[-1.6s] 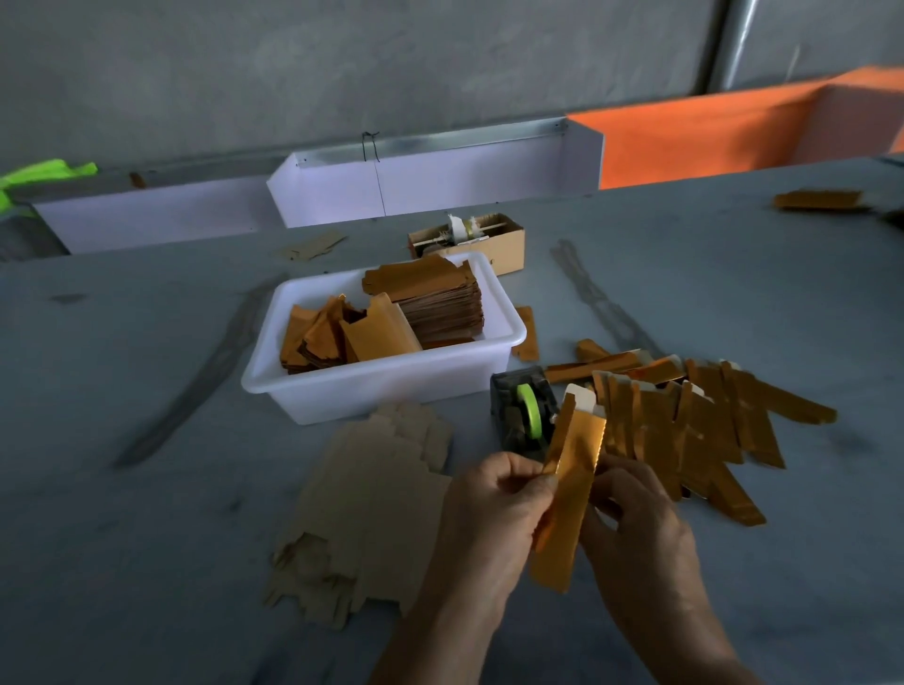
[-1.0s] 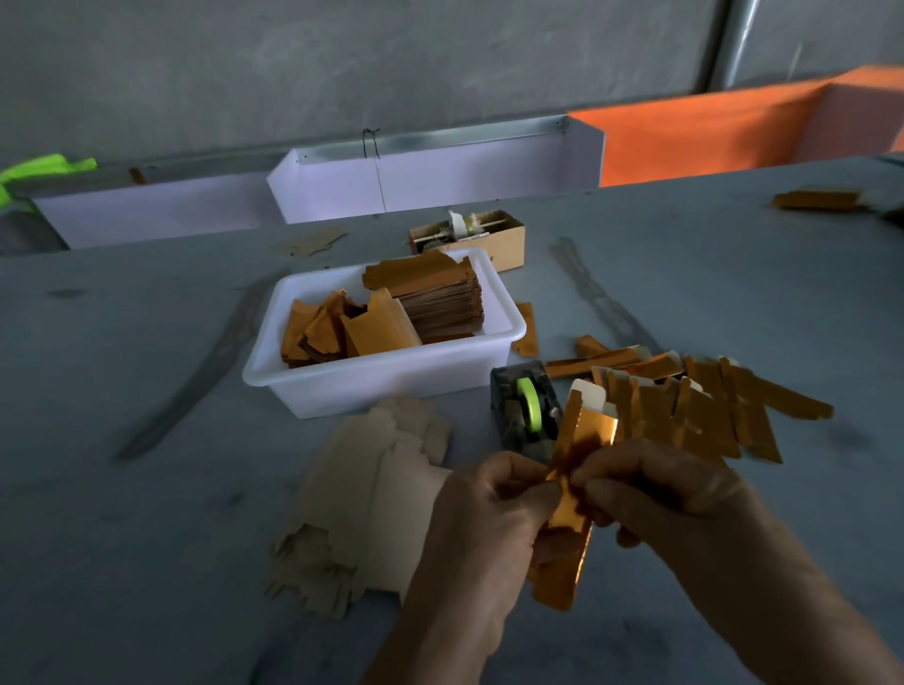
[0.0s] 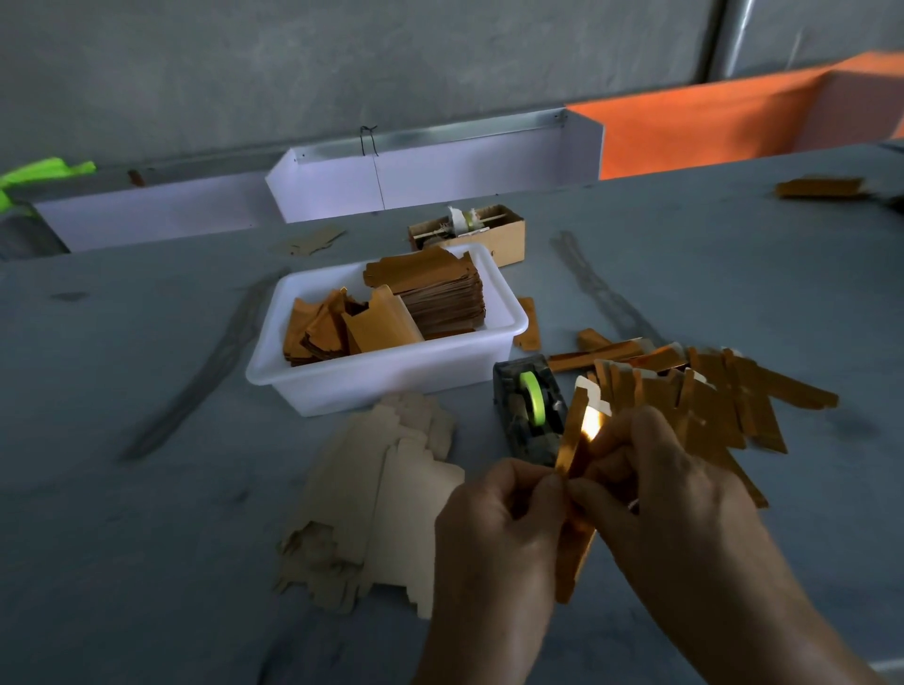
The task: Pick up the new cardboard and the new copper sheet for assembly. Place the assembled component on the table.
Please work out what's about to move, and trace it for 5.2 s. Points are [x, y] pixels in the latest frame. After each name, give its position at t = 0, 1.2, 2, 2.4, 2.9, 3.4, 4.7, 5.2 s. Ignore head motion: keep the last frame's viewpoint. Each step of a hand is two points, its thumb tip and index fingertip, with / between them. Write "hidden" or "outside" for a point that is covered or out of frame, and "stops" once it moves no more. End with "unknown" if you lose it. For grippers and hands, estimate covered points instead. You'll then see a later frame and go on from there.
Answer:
copper foil box blank: [578, 487] [652, 425] stops
copper foil box blank: [407, 517] [413, 517] [402, 506] [477, 515] [488, 523] [497, 527] [546, 520] [495, 485]
left hand: [553, 473]/[572, 487] [424, 507]/[357, 499] [411, 494]/[388, 489] [508, 528]/[469, 486] [502, 507]/[496, 483] [505, 502]/[531, 508] [489, 549]/[480, 532] [481, 484]/[489, 495]
right hand: [559, 470]/[588, 443] [661, 398]/[664, 388] [633, 463]/[621, 447] [501, 520]/[492, 516] [510, 519]/[528, 507] [506, 521]/[516, 503] [541, 476]/[525, 506] [584, 437]/[579, 451]

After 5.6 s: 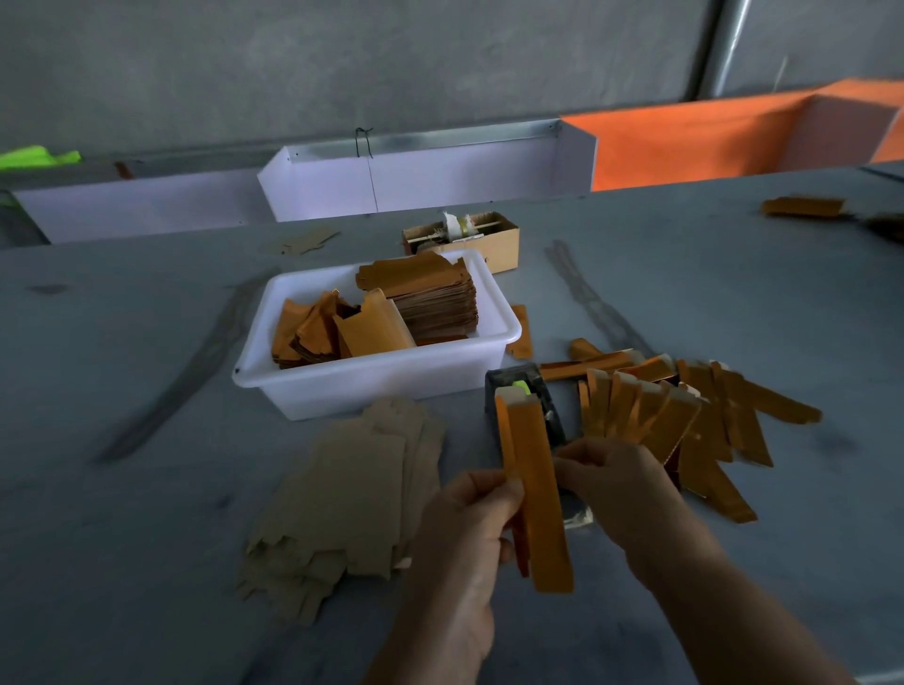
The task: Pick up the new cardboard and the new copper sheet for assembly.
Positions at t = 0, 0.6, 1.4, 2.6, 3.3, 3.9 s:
copper foil box blank: [533, 489] [543, 479] [553, 479] [570, 517] [566, 496] [667, 419]
left hand: [515, 479]/[528, 489] [531, 469]/[536, 480] [540, 459]/[543, 466] [563, 493]/[576, 510] [544, 492]/[548, 477] [353, 507]/[294, 499]
right hand: [540, 457]/[537, 465] [559, 480]/[563, 492] [593, 485]/[588, 491] [556, 504]/[579, 479] [536, 509]/[546, 510] [656, 414]/[676, 398]

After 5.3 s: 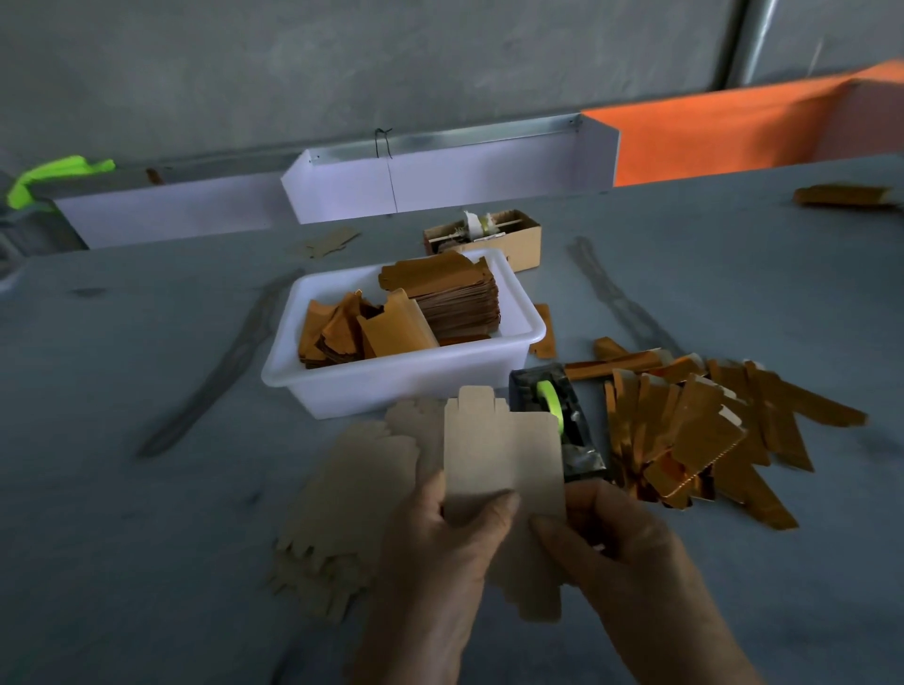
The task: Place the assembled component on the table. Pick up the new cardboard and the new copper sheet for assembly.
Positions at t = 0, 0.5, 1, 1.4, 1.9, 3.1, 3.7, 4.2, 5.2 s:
copper foil box blank: [504, 497] [518, 507] [564, 547] [566, 532] [590, 520] [552, 494] [579, 470] [580, 473] [587, 503]
left hand: [522, 488]/[506, 478] [522, 470]/[542, 509] [567, 539]/[560, 524] [560, 531]/[560, 513] [565, 564]/[596, 538] [532, 481]/[553, 493] [558, 452]/[566, 459] [560, 451]/[562, 458] [577, 474]/[594, 488]
right hand: [529, 526]/[533, 513] [514, 550]/[511, 461] [546, 520]/[530, 507] [547, 509]/[538, 502] [560, 494]/[550, 518] [570, 449]/[570, 456] [580, 489]/[585, 501] [618, 483]/[618, 488] [586, 488]/[603, 457]

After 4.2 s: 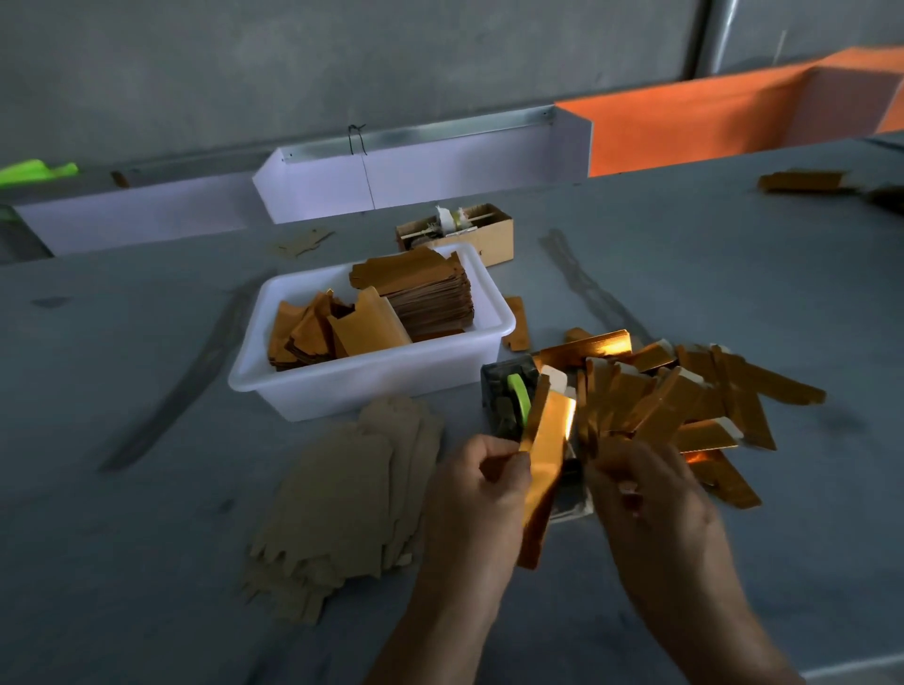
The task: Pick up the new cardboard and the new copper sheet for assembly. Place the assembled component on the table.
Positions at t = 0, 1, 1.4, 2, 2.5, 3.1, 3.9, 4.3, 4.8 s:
copper foil box blank: [544, 463] [549, 493] [550, 499] [546, 426] [544, 440] [622, 392] hidden hidden hidden
copper foil box blank: [582, 350] [582, 350] [582, 350] [582, 350] [582, 350] [571, 350] [549, 392] [545, 400] [552, 411]
left hand: [527, 443]/[530, 449] [542, 465]/[558, 478] [542, 471]/[558, 483] [528, 432]/[535, 429] [539, 419]/[539, 430] [516, 440]/[537, 433] [556, 405]/[544, 366] [534, 419]/[549, 383] [526, 404]/[545, 415]
right hand: [585, 471]/[584, 476] [552, 478]/[567, 446] [541, 474]/[562, 450] [538, 435]/[530, 433] [541, 437]/[528, 446] [602, 334]/[588, 322] [594, 379]/[572, 364] [549, 420]/[564, 361] [545, 437]/[532, 408]

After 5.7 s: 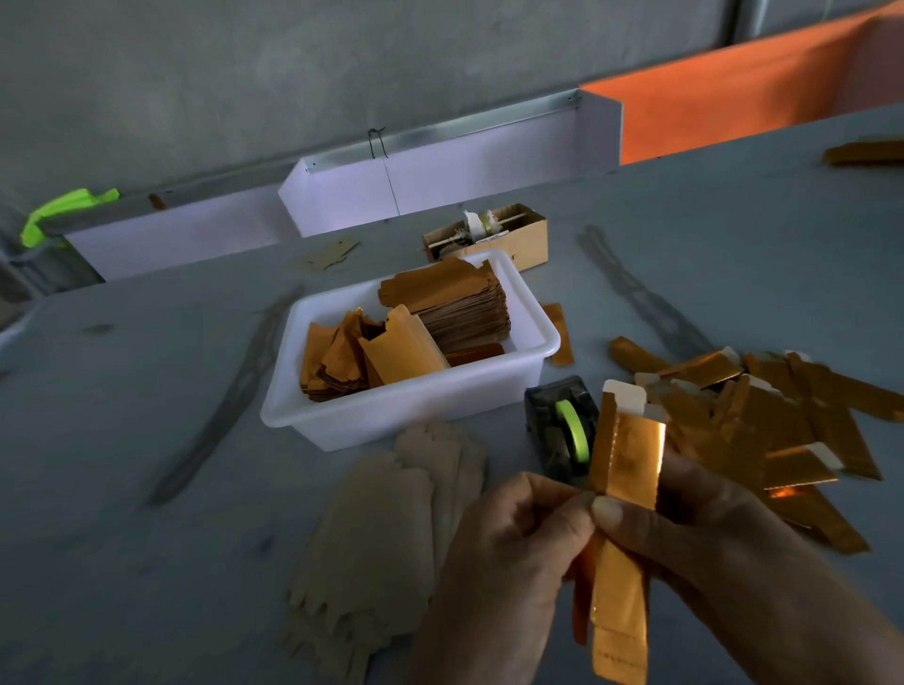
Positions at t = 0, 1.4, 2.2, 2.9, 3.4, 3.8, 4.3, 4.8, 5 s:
copper foil box blank: [621, 525] [663, 413] [715, 425] stops
copper foil box blank: [379, 548] [379, 548] [379, 557] [518, 545] [522, 540] [544, 549] [588, 590] [590, 536] [616, 545]
left hand: [606, 488]/[606, 515] [451, 498]/[456, 491] [339, 525]/[320, 527] [500, 510]/[487, 509] [533, 532]/[519, 523] [558, 530]/[571, 586] [576, 565]/[565, 574] [541, 573]/[540, 570] [570, 585]/[577, 610]
right hand: [600, 522]/[571, 499] [681, 405]/[670, 396] [631, 528]/[606, 513] [547, 542]/[526, 545] [557, 558]/[572, 544] [561, 567]/[557, 548] [582, 561]/[555, 547] [565, 535]/[555, 537] [562, 545]/[578, 582]

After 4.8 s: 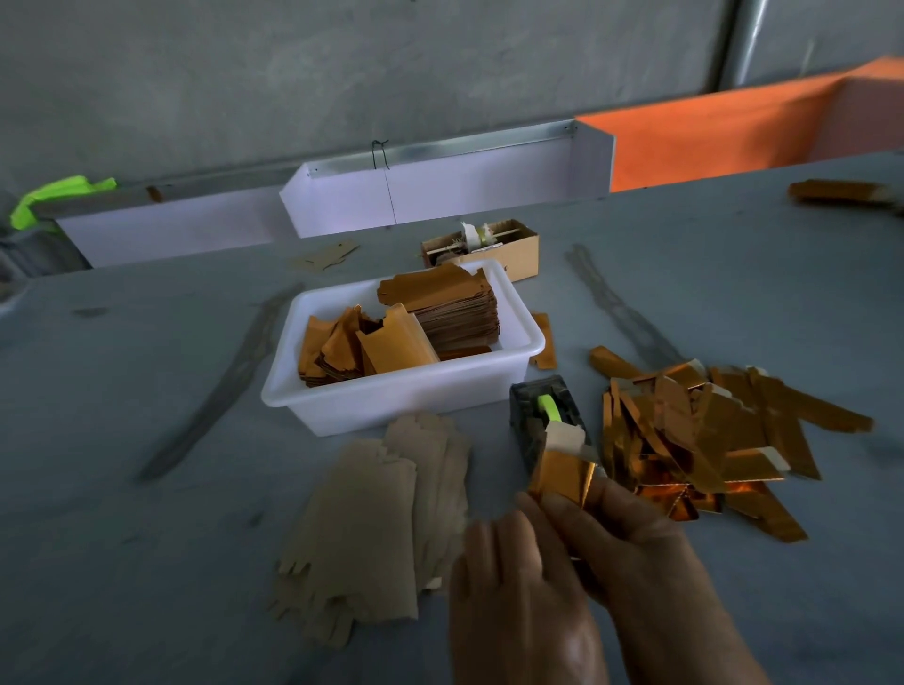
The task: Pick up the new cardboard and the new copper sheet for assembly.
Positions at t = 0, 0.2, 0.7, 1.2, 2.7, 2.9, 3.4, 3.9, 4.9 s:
copper foil box blank: [562, 508] [584, 516] [540, 552] [550, 512] [589, 497] [579, 504] [577, 541] [584, 547] [576, 549]
left hand: [518, 534]/[517, 538] [543, 546]/[547, 573] [541, 548]/[525, 549] [529, 497]/[540, 511] [573, 473]/[573, 477] [561, 486]/[567, 491] [576, 509]/[584, 516] [578, 514]/[587, 531] [546, 510]/[561, 534]
right hand: [541, 501]/[531, 503] [537, 507]/[549, 542] [613, 452]/[578, 489] [579, 468]/[580, 482] [594, 513]/[595, 517] [620, 512]/[616, 518] [587, 520]/[570, 479] [568, 519]/[595, 491] [558, 521]/[552, 518]

